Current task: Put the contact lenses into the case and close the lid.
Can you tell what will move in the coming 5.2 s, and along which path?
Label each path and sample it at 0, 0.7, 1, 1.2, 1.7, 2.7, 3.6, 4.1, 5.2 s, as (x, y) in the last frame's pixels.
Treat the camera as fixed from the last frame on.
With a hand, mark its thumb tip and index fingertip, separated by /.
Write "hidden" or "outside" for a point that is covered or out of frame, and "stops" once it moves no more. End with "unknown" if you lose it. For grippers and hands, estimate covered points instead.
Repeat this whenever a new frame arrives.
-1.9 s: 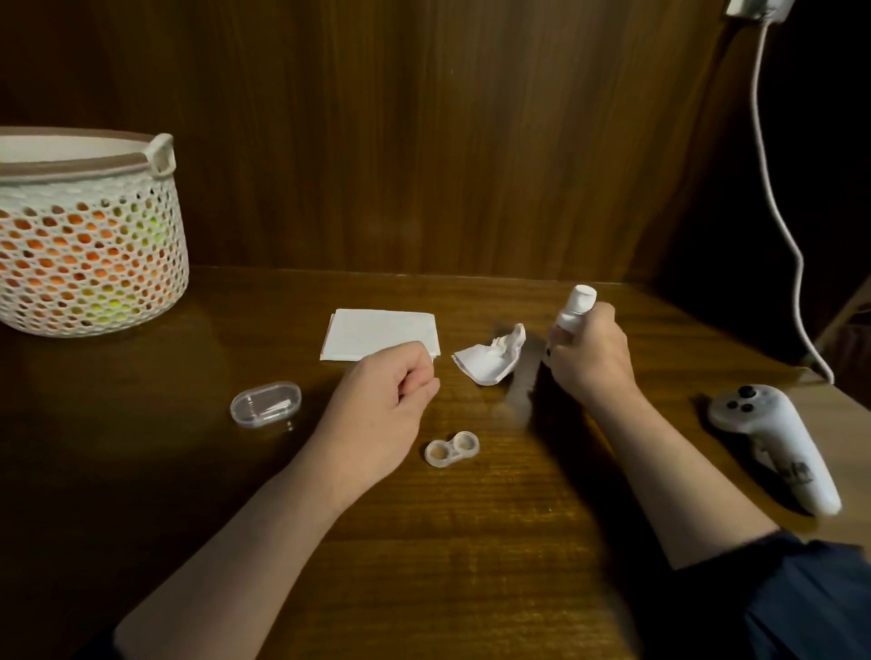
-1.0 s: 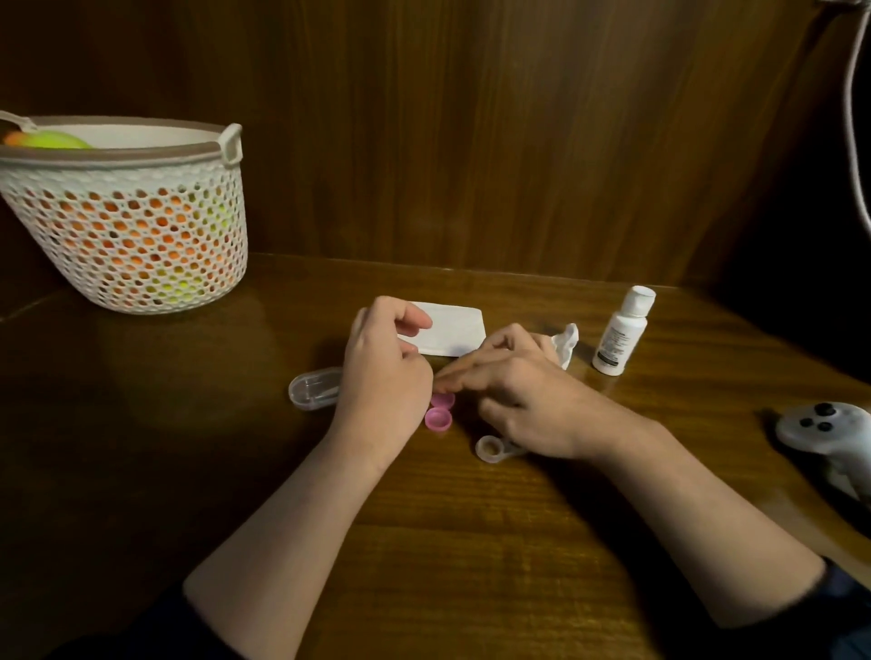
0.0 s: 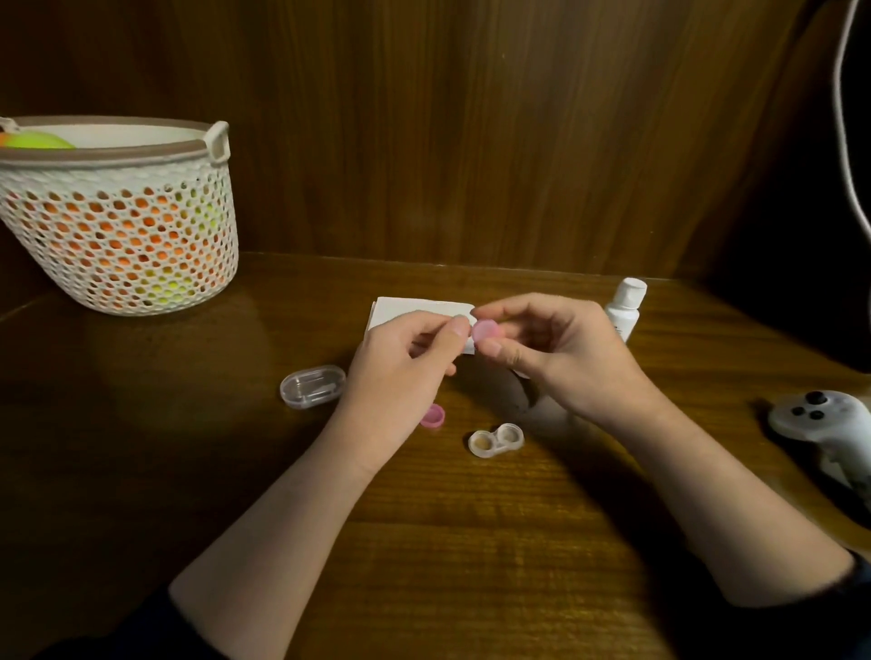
pink lens case cap: (486, 332) (491, 339) (528, 365) (520, 402) (512, 428) (510, 433) stops
left hand: (457, 318)/(469, 317) (468, 329)/(484, 345) (519, 428)/(505, 390) (516, 444)/(492, 409) (505, 439)/(485, 423) (507, 433)/(484, 423) stops
right hand: (489, 348)/(480, 315) (483, 361)/(478, 316) (528, 382)/(517, 354) (522, 417)/(506, 392) (513, 442)/(498, 416) (516, 446)/(500, 407) (513, 448)/(491, 412) (513, 451)/(492, 414) (518, 454)/(497, 431)

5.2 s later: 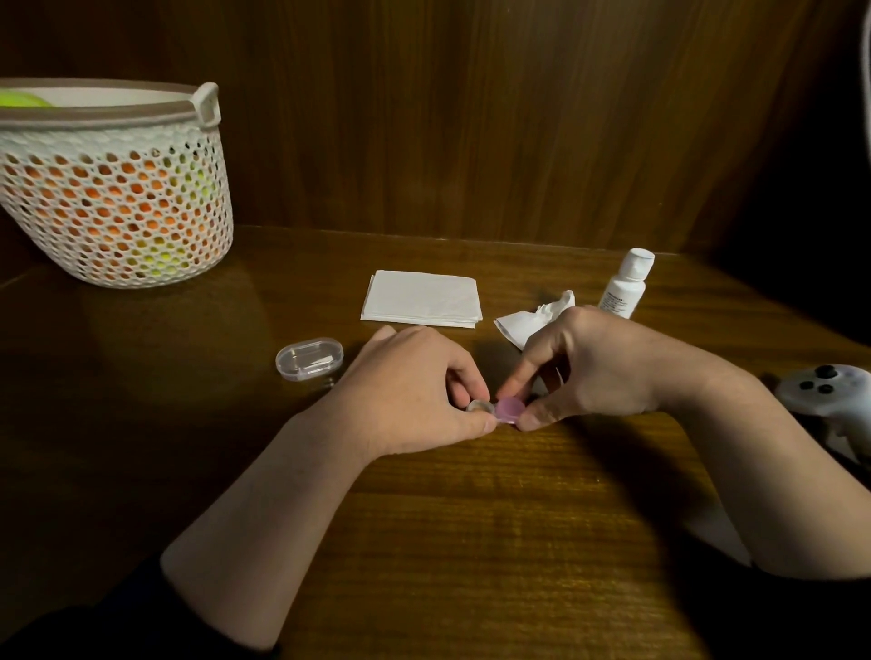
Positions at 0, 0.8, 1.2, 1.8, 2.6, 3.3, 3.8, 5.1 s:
pink lens case cap: hidden hidden hidden hidden hidden hidden (429, 386) (493, 332)
left hand: (502, 405)/(487, 397) (506, 413)/(488, 398) (503, 414)/(487, 404) (502, 414)/(489, 405) (501, 412)/(490, 402) (502, 404)/(484, 397) (448, 385)/(455, 356) (452, 285)/(460, 292)
right hand: (518, 426)/(496, 403) (516, 422)/(486, 403) (512, 425)/(491, 406) (504, 432)/(500, 407) (511, 424)/(497, 405) (508, 425)/(499, 403) (503, 371)/(494, 354) (495, 355)/(488, 322)

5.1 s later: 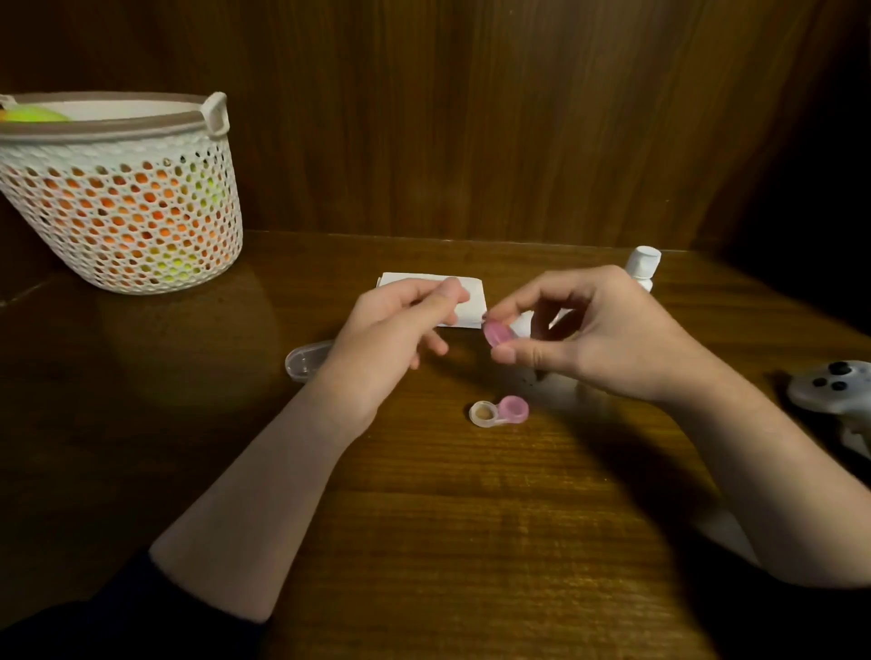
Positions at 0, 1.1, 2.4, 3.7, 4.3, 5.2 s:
pink lens case cap: (498, 332) (483, 412) (484, 416) (484, 406) stops
left hand: (456, 286)/(465, 293) (456, 327)/(470, 330) (443, 342)/(467, 334) (517, 420)/(488, 385) (515, 414)/(486, 397) (500, 417)/(494, 392)
right hand: (500, 355)/(492, 322) (489, 429)/(463, 405) (483, 437)/(475, 408) (516, 425)/(504, 403) stops

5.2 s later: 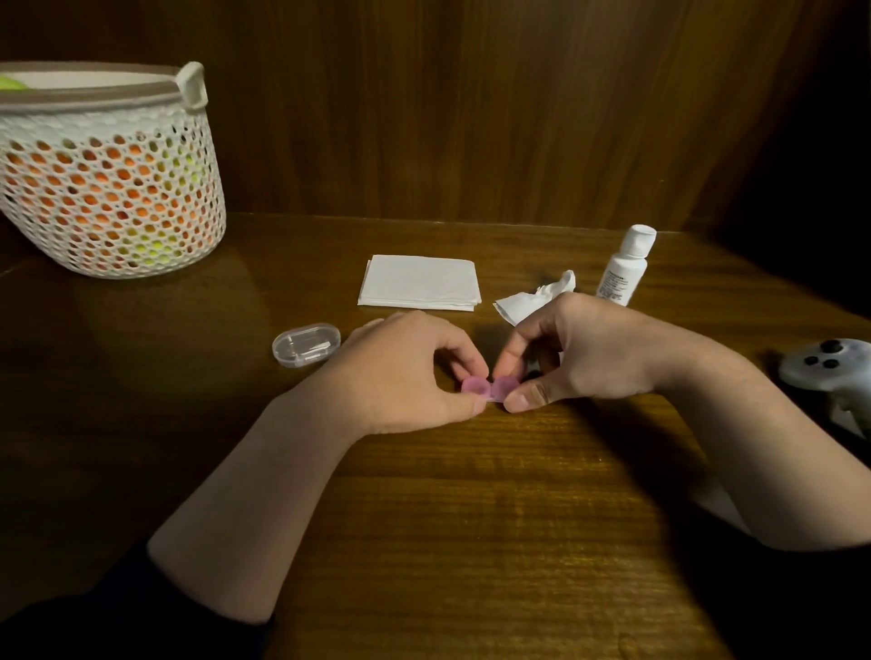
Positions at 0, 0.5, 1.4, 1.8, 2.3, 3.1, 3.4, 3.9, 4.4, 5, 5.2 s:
pink lens case cap: (505, 389) (503, 389) (500, 387) (491, 381) (441, 372) (442, 373) (442, 373) (442, 373) (442, 373) hidden hidden
pink lens case cap: (475, 388) (475, 385) (474, 385) (447, 381) (412, 375) (413, 375) (413, 375) (413, 375) (413, 375) hidden hidden
translucent two-well lens case base: (490, 395) (490, 395) (488, 392) (476, 387) (422, 378) (427, 377) (427, 377) (427, 377) (427, 377) hidden hidden
clear oval hinged plastic box: (306, 344) (306, 344) (306, 344) (306, 344) (361, 334) (455, 315) (474, 302) (464, 308) (471, 316) (503, 334) (503, 337)
left hand: (494, 400)/(487, 374) (488, 395)/(483, 379) (488, 397)/(487, 386) (485, 369)/(472, 359) (363, 331)/(340, 285) (485, 335)/(471, 258) (451, 296)/(456, 273) (459, 315)/(457, 296) (458, 326)/(479, 312) (481, 362)/(478, 286) (476, 364)/(479, 288)
right hand: (506, 403)/(494, 383) (506, 401)/(495, 382) (501, 401)/(489, 384) (486, 394)/(483, 377) (438, 383)/(436, 368) (483, 295)/(474, 282) (500, 289)/(482, 287) (470, 317)/(450, 294) (490, 322)/(463, 302) (504, 275)/(503, 276) (501, 283)/(506, 280)

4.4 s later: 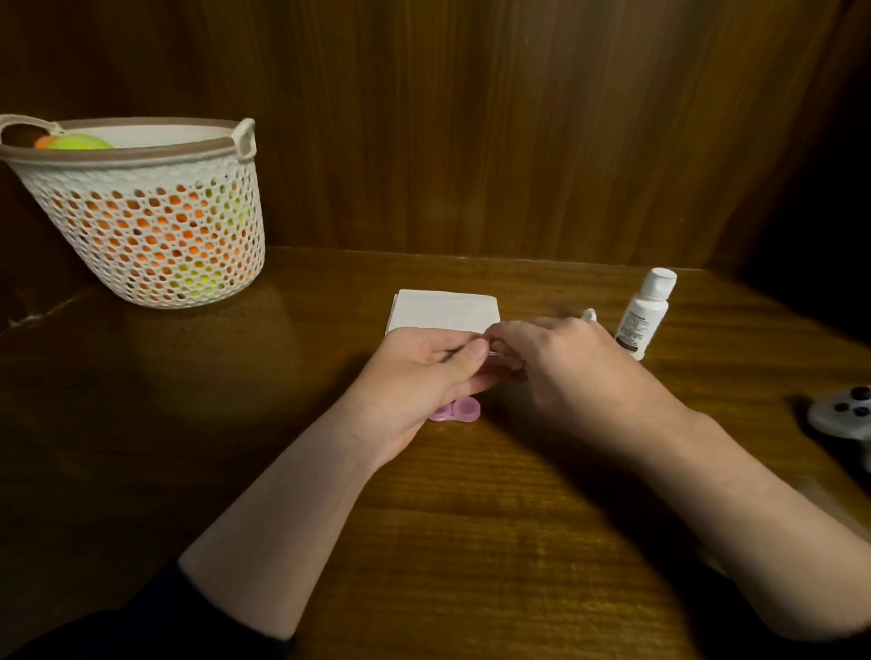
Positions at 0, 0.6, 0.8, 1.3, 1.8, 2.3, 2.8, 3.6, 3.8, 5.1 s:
clear oval hinged plastic box: (495, 355) (526, 374) (526, 377) (515, 381) (518, 385) (520, 387) (518, 384) stops
left hand: (482, 363)/(503, 352) (504, 399)/(502, 326) (499, 401)/(503, 327) (494, 408)/(489, 328) (501, 413)/(495, 333) (507, 415)/(498, 334) (507, 410)/(499, 330) (514, 396)/(503, 314) (513, 398)/(504, 315) (496, 403)/(489, 327)
right hand: (512, 360)/(486, 340) (527, 316)/(526, 317) (524, 324)/(529, 321) (514, 394)/(529, 385) (510, 398)/(525, 391) (508, 394)/(524, 386) (513, 387)/(522, 380) (515, 381)/(521, 372) (513, 383)/(518, 373) (520, 379)/(529, 376)

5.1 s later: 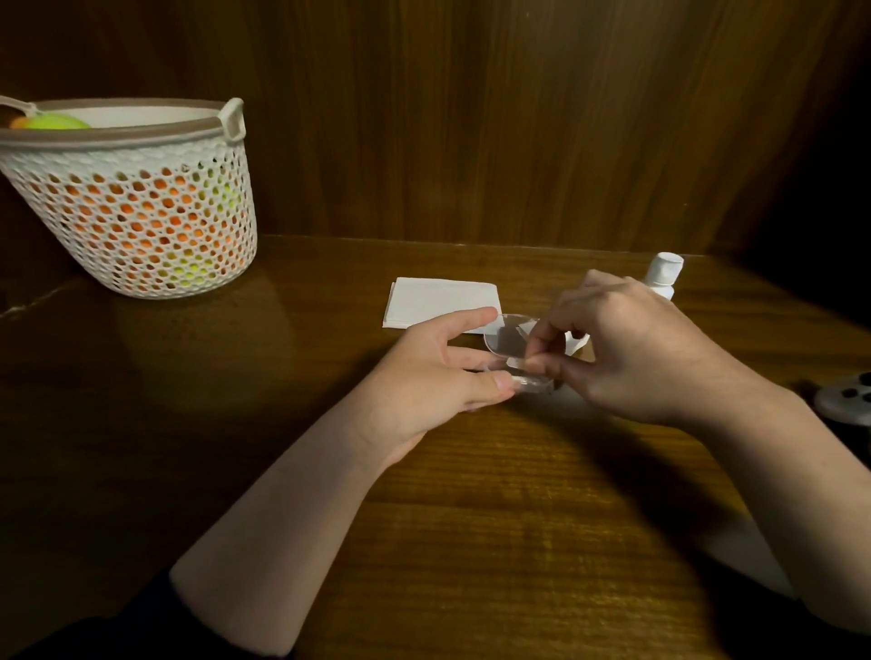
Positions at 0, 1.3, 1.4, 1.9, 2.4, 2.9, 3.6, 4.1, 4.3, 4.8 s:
pink lens case cap: hidden hidden (473, 404) (473, 404) (473, 404) (464, 399) (512, 323) (502, 343) (500, 342) (513, 340)
pink lens case cap: hidden hidden hidden hidden hidden (438, 398) (486, 319) (479, 342) stops
translucent two-well lens case base: hidden hidden hidden hidden (461, 407) (452, 403) (499, 327) (491, 348) stops
clear oval hinged plastic box: (520, 367) (521, 354) (521, 353) (521, 352) (517, 342) (434, 311) (466, 335) (488, 335) (488, 333) (496, 329)
left hand: (499, 393)/(491, 314) (520, 376)/(508, 290) (521, 373)/(506, 287) (519, 373)/(509, 289) (511, 366)/(494, 290) (439, 335)/(405, 270) (461, 358)/(436, 287) (482, 361)/(458, 295) (481, 359)/(457, 290) (487, 353)/(472, 282)
right hand: (524, 368)/(533, 364) (518, 357)/(518, 345) (517, 356)/(522, 345) (526, 363)/(515, 345) (523, 341)/(524, 330) (460, 400)/(468, 369) (508, 335)/(503, 319) (506, 345)/(493, 330) (507, 341)/(490, 326) (505, 354)/(527, 242)

